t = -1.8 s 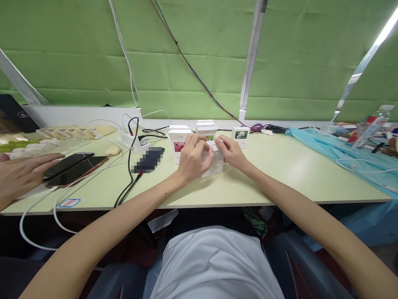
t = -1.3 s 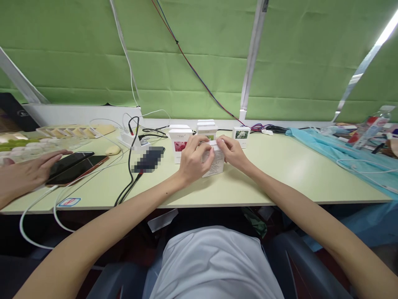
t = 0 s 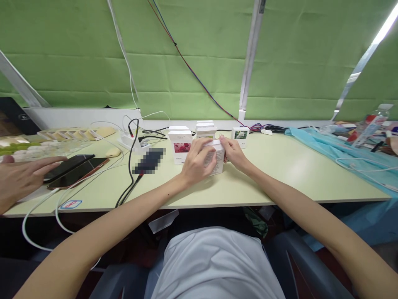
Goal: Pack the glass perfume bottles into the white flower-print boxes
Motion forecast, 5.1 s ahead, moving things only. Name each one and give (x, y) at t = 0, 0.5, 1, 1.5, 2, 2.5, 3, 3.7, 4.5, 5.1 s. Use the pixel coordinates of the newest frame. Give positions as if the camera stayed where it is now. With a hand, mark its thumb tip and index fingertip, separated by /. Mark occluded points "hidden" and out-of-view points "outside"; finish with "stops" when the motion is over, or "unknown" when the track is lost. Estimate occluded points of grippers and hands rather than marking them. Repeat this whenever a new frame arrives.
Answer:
left hand: (215, 154)/(216, 152) (214, 156)/(217, 153) (214, 156)/(217, 154) (214, 156)/(218, 153) (214, 156)/(218, 154) (213, 156)/(217, 155) (213, 157)/(218, 153) (213, 157)/(219, 152) (213, 156)/(218, 151) (214, 153)/(214, 145)
right hand: (220, 135)/(221, 151) (219, 136)/(221, 151) (219, 135)/(221, 151) (219, 133)/(221, 150) (217, 137)/(221, 151) (218, 137)/(218, 151) (217, 142)/(210, 149) (217, 141)/(210, 149) (217, 143)/(209, 150) (217, 145)/(208, 149)

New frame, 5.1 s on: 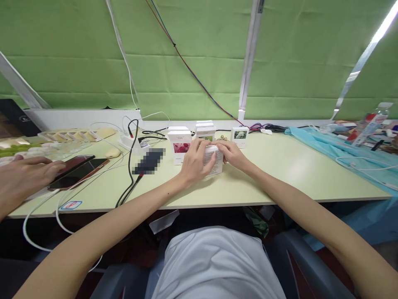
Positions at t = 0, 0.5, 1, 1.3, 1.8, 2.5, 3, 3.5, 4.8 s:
left hand: (214, 153)/(213, 145) (215, 153)/(216, 145) (214, 153)/(217, 147) (215, 152)/(217, 147) (214, 151)/(215, 147) (213, 152)/(216, 147) (212, 152)/(217, 149) (211, 151)/(215, 150) (206, 156)/(214, 148)
right hand: (217, 145)/(208, 149) (217, 144)/(208, 149) (217, 143)/(211, 150) (216, 143)/(212, 150) (216, 143)/(211, 150) (216, 143)/(210, 151) (215, 143)/(210, 150) (217, 143)/(209, 148) (216, 160)/(210, 153)

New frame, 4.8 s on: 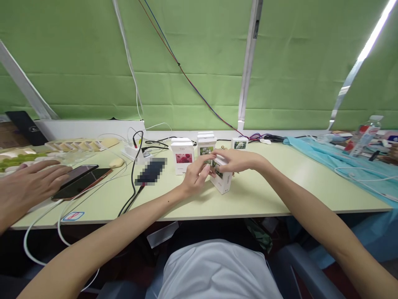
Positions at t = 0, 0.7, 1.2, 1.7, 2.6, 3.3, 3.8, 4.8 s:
white box with dark green flower print: (221, 174) (251, 168) (254, 156) (245, 151) (243, 151) (243, 151) (242, 151) (243, 148)
left hand: (208, 167)/(215, 159) (211, 166)/(216, 163) (212, 166)/(217, 165) (215, 168)/(219, 167) (216, 169)/(220, 169) (216, 169)/(219, 167) (216, 174)/(219, 174) (220, 188)/(222, 190)
right hand: (218, 171)/(212, 164) (246, 159)/(240, 150) (251, 154)/(243, 146) (245, 149)/(238, 143) (242, 148)/(238, 138) (241, 154)/(236, 139) (239, 153)/(236, 137) (218, 144)/(215, 139)

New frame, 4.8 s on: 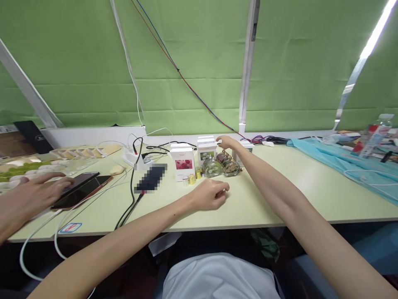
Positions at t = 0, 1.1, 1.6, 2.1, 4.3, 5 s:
right hand: (220, 148)/(216, 142) (212, 158)/(209, 152) unknown

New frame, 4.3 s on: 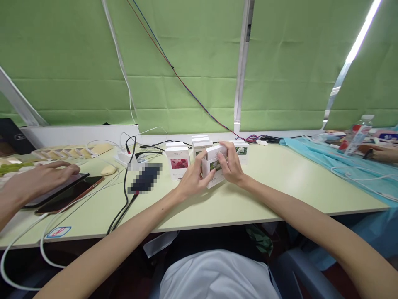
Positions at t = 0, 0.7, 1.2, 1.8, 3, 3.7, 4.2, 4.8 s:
white box with light green flower print: (215, 165) (217, 171) (220, 170) (221, 170) (228, 166) stops
right hand: (220, 154)/(218, 143) (223, 150)/(217, 150) (218, 156)/(220, 155) (219, 153)/(225, 157) (244, 138)/(237, 144) (241, 159)/(238, 162) (240, 169)/(234, 168) (238, 170)/(235, 169)

